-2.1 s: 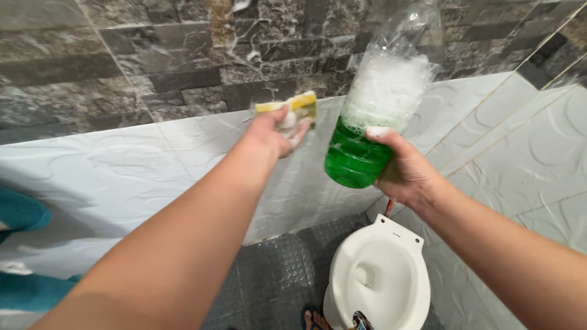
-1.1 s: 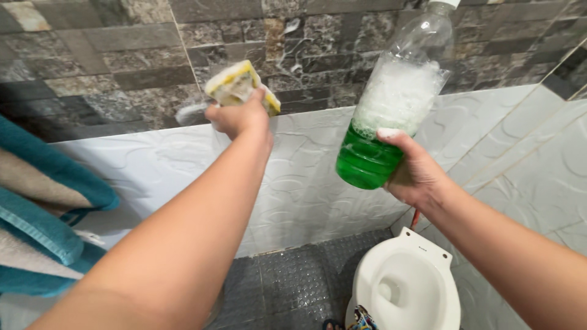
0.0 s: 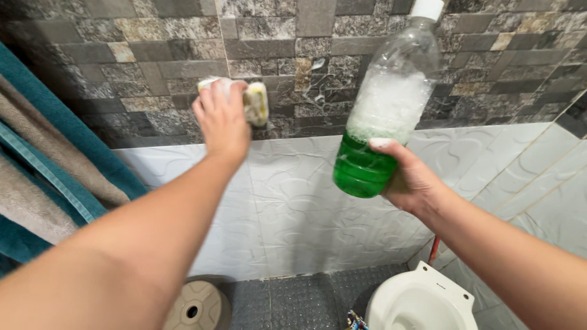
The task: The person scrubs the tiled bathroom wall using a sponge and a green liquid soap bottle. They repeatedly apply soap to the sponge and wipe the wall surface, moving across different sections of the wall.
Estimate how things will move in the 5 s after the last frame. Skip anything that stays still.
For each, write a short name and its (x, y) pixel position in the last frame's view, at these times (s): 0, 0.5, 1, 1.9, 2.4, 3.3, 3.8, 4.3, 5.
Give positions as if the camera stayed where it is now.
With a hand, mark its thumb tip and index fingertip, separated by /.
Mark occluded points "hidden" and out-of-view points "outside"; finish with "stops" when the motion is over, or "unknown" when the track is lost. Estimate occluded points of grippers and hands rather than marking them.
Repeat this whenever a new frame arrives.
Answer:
yellow sponge: (240, 99) (250, 88) (247, 141) (231, 163) (249, 181) (290, 209) (345, 191) (317, 209) (334, 204)
clear bottle of green liquid soap: (390, 104) (389, 104) (381, 109) (372, 126) (362, 137) (403, 150) (419, 147) (437, 146) (474, 146)
left hand: (240, 120)/(244, 85) (247, 106)/(256, 71) (240, 147)/(238, 130) (233, 156)/(226, 162) (251, 175)/(252, 174) (287, 205)/(289, 205) (340, 188)/(341, 191) (313, 203)/(316, 202) (327, 196)/(331, 196)
right hand: (377, 143)/(360, 137) (374, 143)/(357, 138) (367, 147)/(353, 141) (360, 160)/(348, 157) (352, 169)/(343, 165) (395, 174)/(383, 175) (412, 168)/(394, 173) (429, 168)/(411, 172) (467, 163)/(443, 167)

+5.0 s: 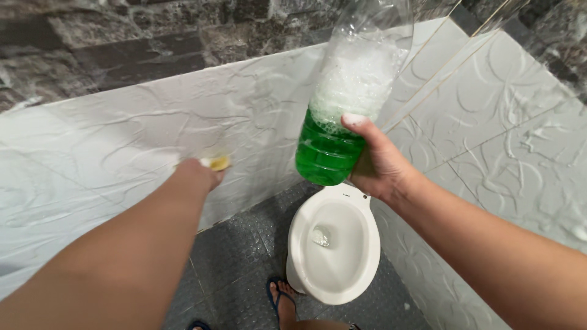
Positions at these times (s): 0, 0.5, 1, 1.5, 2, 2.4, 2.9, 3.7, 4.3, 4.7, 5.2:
yellow sponge: (209, 163) (313, 106) (329, 70) (281, 124) (343, 89) (299, 109) (349, 99) (214, 163) (182, 173) (207, 167) (223, 173)
clear bottle of green liquid soap: (355, 87) (408, 84) (439, 79) (455, 81) (481, 85) (490, 84) (491, 79) (403, 92) (372, 96) (377, 91) (380, 91)
left hand: (196, 156)/(203, 153) (301, 106)/(308, 105) (314, 70)/(324, 67) (279, 101)/(288, 97) (328, 89)/(336, 86) (286, 107)/(295, 99) (336, 98)/(340, 97) (204, 160)/(209, 157) (173, 170)/(177, 164) (198, 165)/(203, 160) (208, 171)/(217, 167)
right hand: (348, 118)/(320, 117) (401, 114)/(365, 114) (432, 113)/(389, 111) (447, 114)/(406, 111) (468, 115)/(427, 111) (478, 110)/(439, 107) (487, 100)/(447, 97) (402, 108)/(373, 105) (370, 113)/(344, 112) (376, 110)/(346, 110) (375, 112)/(349, 114)

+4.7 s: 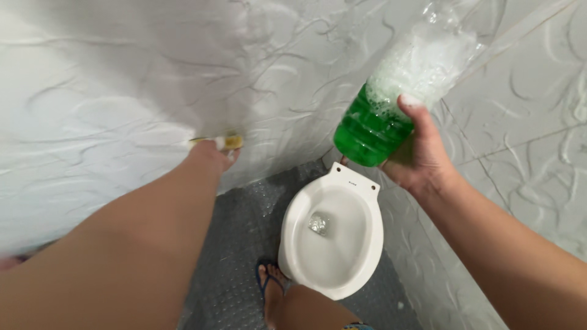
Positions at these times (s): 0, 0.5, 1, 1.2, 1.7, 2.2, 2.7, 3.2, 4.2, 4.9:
yellow sponge: (218, 142) (234, 150) (139, 173) (130, 168) (139, 126) outside outside hidden hidden hidden
clear bottle of green liquid soap: (409, 78) (413, 78) (380, 78) (352, 79) (249, 75) (207, 76) (222, 49) outside outside hidden
left hand: (210, 140)/(215, 135) (219, 147)/(228, 144) (124, 173)/(134, 173) (113, 167)/(125, 166) (108, 128)/(127, 118) outside outside unknown
right hand: (404, 100)/(370, 97) (404, 102)/(373, 101) (366, 106)/(340, 105) (337, 109)/(314, 108) (227, 123)/(223, 114) (176, 147)/(182, 127) (187, 149)/(179, 113) (323, 105)/(260, 72) (162, 196)/(184, 100) (31, 222)/(169, 55)

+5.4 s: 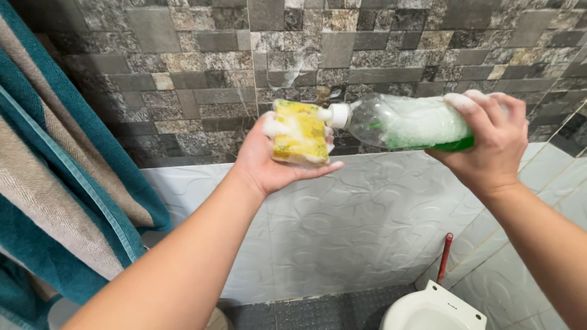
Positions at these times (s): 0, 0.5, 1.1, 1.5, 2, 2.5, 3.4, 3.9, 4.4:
yellow sponge: (300, 133) (301, 127) (301, 154) (307, 148) (279, 141) (245, 131) (279, 114) (248, 160) (330, 156)
clear bottle of green liquid soap: (408, 122) (406, 123) (407, 136) (408, 135) (397, 114) (408, 107) (411, 111) (413, 116) (417, 126)
left hand: (285, 113)/(320, 110) (280, 117)/(311, 119) (286, 134)/(303, 140) (279, 122)/(309, 128) (251, 131)/(283, 125) (231, 124)/(239, 125) (259, 106)/(272, 118) (228, 156)/(246, 152) (322, 149)/(335, 143)
right hand: (431, 147)/(451, 101) (421, 149)/(444, 111) (427, 158)/(438, 112) (428, 158)/(442, 113) (381, 159)/(408, 135) (385, 150)/(399, 133) (389, 151)/(399, 135) (392, 153)/(402, 139) (397, 159)/(404, 147)

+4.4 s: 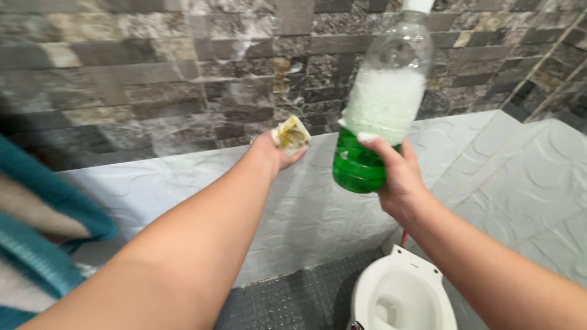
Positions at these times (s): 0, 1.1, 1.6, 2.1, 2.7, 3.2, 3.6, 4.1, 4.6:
yellow sponge: (289, 136) (209, 93) (215, 21) (266, 39) (325, 123) (394, 89) (351, 146) (346, 162) (397, 147)
clear bottle of green liquid soap: (385, 101) (365, 99) (382, 89) (414, 94) (504, 112) (518, 110) (536, 122) (542, 131) (570, 140)
left hand: (280, 128)/(294, 121) (218, 122)/(210, 97) (208, 46)/(224, 28) (253, 65)/(273, 38) (313, 135)/(323, 130) (376, 99)/(388, 92) (342, 157)/(349, 153) (333, 171)/(339, 169) (383, 161)/(383, 160)
right hand: (366, 140)/(371, 125) (353, 142)/(355, 126) (364, 135)/(366, 117) (391, 135)/(395, 121) (472, 151)/(475, 137) (487, 144)/(481, 134) (505, 150)/(489, 146) (511, 157)/(503, 148) (541, 164)/(538, 153)

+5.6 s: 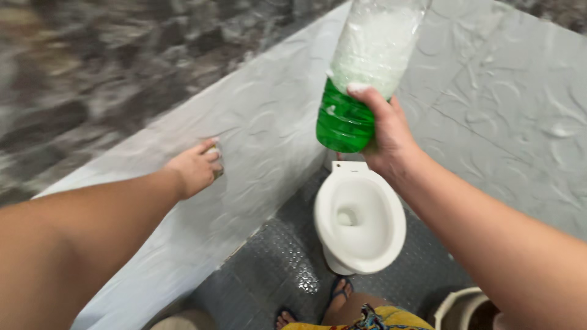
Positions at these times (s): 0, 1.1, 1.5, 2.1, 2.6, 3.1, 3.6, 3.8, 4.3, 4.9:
yellow sponge: (215, 159) (305, 9) (326, 46) (334, 56) (365, 12) (331, 64) (359, 13) (357, 13) outside outside
clear bottle of green liquid soap: (371, 57) (494, 13) outside outside outside outside outside outside outside outside
left hand: (198, 181)/(201, 181) (300, 38)/(307, 31) (315, 68)/(315, 68) (325, 85)/(325, 81) (356, 45)/(354, 42) (326, 95)/(326, 91) (350, 46)/(345, 42) (345, 43)/(343, 37) outside outside
right hand: (355, 91)/(355, 81) (470, 48)/(457, 36) (480, 30)/(466, 20) (489, 28)/(484, 21) (502, 23)/(493, 20) (516, 26)/(509, 19) (531, 4)/outside outside outside outside

